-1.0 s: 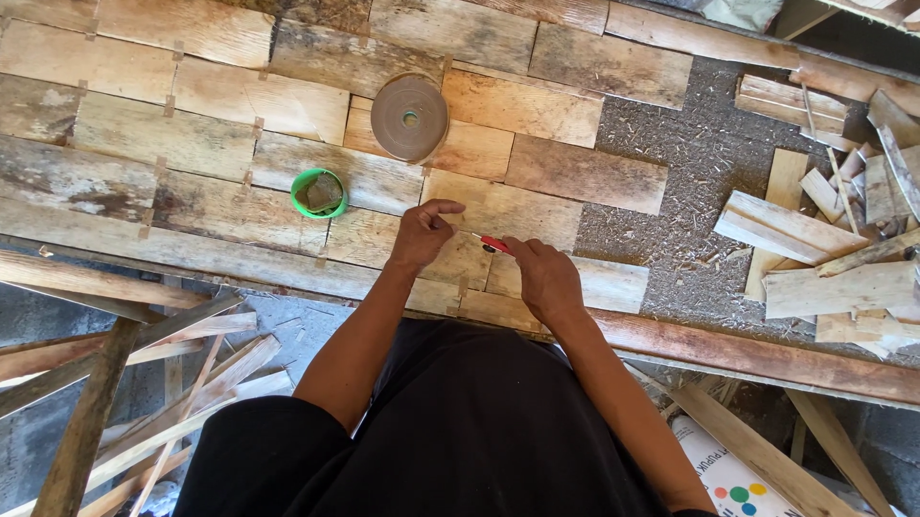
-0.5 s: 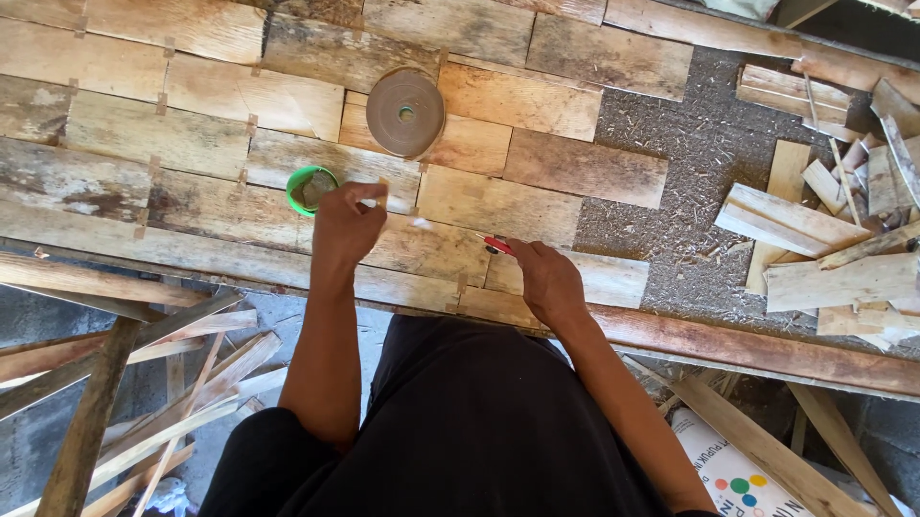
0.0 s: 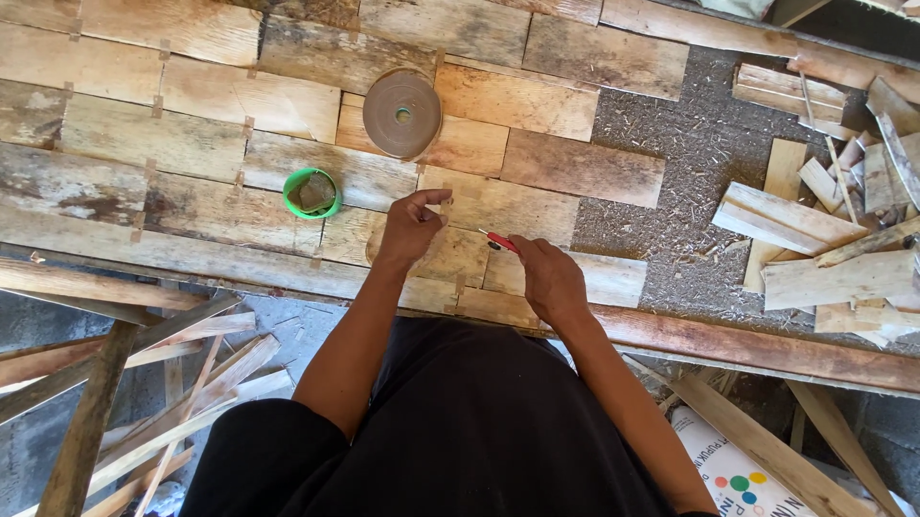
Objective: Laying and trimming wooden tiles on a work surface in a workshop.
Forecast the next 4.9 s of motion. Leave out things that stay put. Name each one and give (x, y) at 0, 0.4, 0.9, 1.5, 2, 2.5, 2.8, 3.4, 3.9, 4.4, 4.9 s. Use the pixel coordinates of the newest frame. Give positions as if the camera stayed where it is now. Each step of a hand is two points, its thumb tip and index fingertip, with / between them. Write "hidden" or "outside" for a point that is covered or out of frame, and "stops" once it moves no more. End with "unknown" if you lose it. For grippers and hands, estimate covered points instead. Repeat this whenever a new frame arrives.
strip of brown paper tape: (441, 211) (454, 210) (461, 210) (461, 211) (460, 215) (460, 216) (462, 215) (462, 215) (462, 215) (471, 198) (467, 199)
left hand: (447, 220)/(450, 196) (459, 221)/(449, 199) (462, 224)/(458, 202) (459, 224)/(457, 205) (464, 224)/(472, 202) (466, 227)/(473, 203) (466, 227)/(474, 204) (465, 226)/(474, 203) (464, 223)/(473, 199) (464, 217)/(469, 179) (457, 214)/(461, 178)
right hand: (523, 257)/(512, 237) (526, 252)/(513, 230) (523, 253)/(508, 230) (524, 253)/(508, 230) (522, 252)/(511, 229) (525, 251)/(509, 226) (524, 251)/(509, 227) (525, 249)/(509, 224) (526, 250)/(505, 221) (535, 254)/(521, 223) (543, 259)/(530, 228)

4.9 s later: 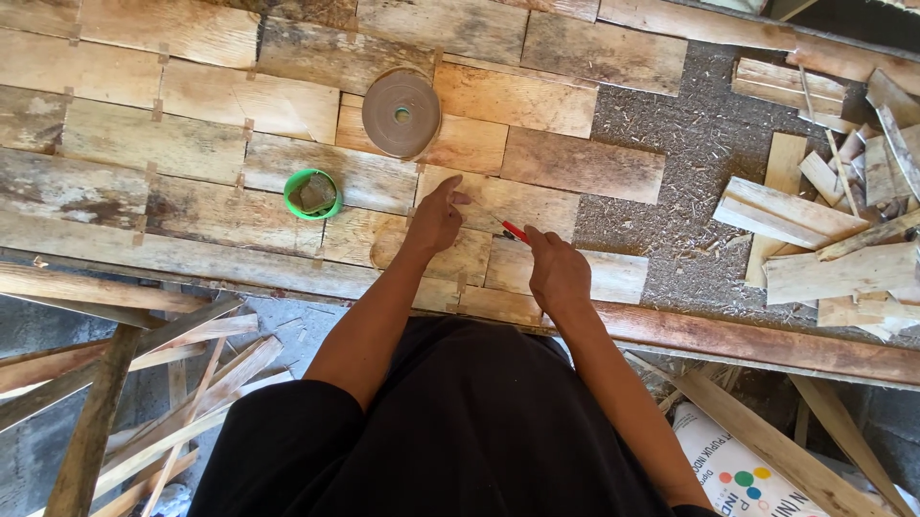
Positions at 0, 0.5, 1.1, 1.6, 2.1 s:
red utility knife: (515, 231) (518, 229) (513, 229) (497, 231) (489, 235)
strip of brown paper tape: (466, 200) (451, 214) (446, 218) stops
left hand: (456, 215)/(460, 179) (457, 219)/(452, 202) (450, 222)/(448, 200) (454, 225)/(449, 213) (452, 230)/(457, 210)
right hand: (542, 259)/(529, 228) (538, 248)/(531, 226) (530, 248)/(524, 225) (520, 249)/(509, 225) (516, 252)/(503, 229)

